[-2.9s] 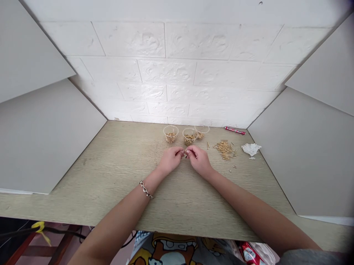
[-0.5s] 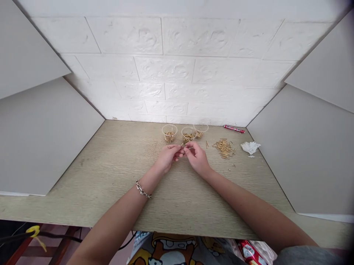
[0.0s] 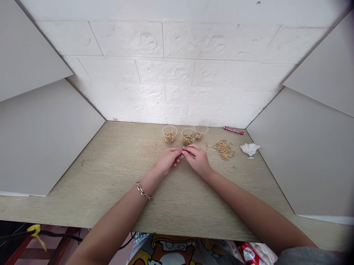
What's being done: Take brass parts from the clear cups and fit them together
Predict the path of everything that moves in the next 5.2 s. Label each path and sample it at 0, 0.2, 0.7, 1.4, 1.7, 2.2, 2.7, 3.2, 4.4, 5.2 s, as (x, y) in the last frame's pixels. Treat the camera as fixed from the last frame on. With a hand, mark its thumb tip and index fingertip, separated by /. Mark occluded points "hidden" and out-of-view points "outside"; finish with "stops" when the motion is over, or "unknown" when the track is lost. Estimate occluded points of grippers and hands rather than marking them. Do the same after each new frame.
left hand: (183, 152)/(184, 155) (183, 152)/(185, 154) (184, 154)/(185, 156) (180, 147)/(181, 156) (179, 146)/(180, 152) (180, 148)/(182, 149) (178, 150)/(182, 148) (184, 150)/(186, 154) (182, 150)/(184, 154) (184, 148)/(185, 150)
right hand: (184, 152)/(181, 150) (185, 152)/(182, 150) (186, 151)/(182, 150) (188, 150)/(188, 153) (186, 151)/(188, 155) (186, 150)/(187, 154) (187, 147)/(190, 151) (188, 145)/(192, 151) (190, 150)/(190, 154) (188, 149)/(185, 149)

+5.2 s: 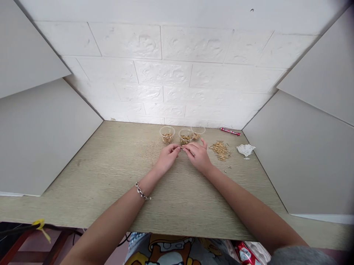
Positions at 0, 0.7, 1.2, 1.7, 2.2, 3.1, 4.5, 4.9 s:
left hand: (181, 148)/(182, 150) (179, 147)/(180, 149) (181, 148)/(181, 152) (183, 152)/(182, 158) (183, 152)/(184, 156) (180, 149)/(181, 153) stops
right hand: (185, 149)/(182, 149) (184, 151)/(182, 150) (183, 153)/(181, 154) (185, 151)/(185, 156) (183, 151)/(184, 155) (185, 152)/(186, 156) (183, 151)/(182, 152) (181, 155)/(182, 156)

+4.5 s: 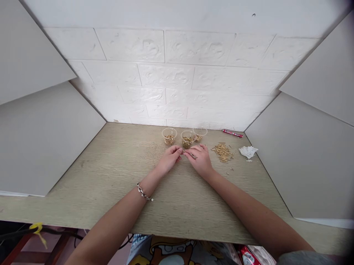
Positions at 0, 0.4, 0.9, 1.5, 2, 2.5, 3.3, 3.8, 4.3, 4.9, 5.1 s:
right hand: (185, 153)/(184, 153) (183, 157)/(184, 158) (202, 132)/(202, 132) (200, 133)/(198, 134) (190, 149)/(190, 149) (187, 153)/(187, 153) (186, 154)/(182, 149) (188, 153)/(184, 152) (190, 152)/(186, 152) (191, 148)/(190, 151) (191, 148)/(190, 150)

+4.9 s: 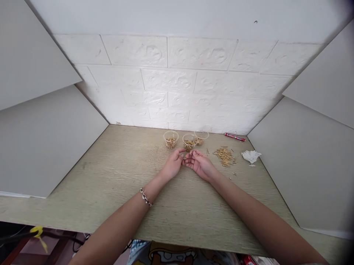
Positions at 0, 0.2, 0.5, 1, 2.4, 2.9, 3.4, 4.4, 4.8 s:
left hand: (184, 155)/(187, 151) (185, 156)/(188, 151) (185, 156)/(187, 155) (184, 156)/(185, 159) (185, 156)/(184, 159) (186, 157)/(184, 160) (186, 158)/(185, 162) stops
right hand: (193, 152)/(191, 154) (193, 151)/(191, 154) (194, 151)/(193, 153) (195, 150)/(193, 152) (192, 157)/(188, 157) (190, 158)/(188, 158) (193, 159)/(189, 160) stops

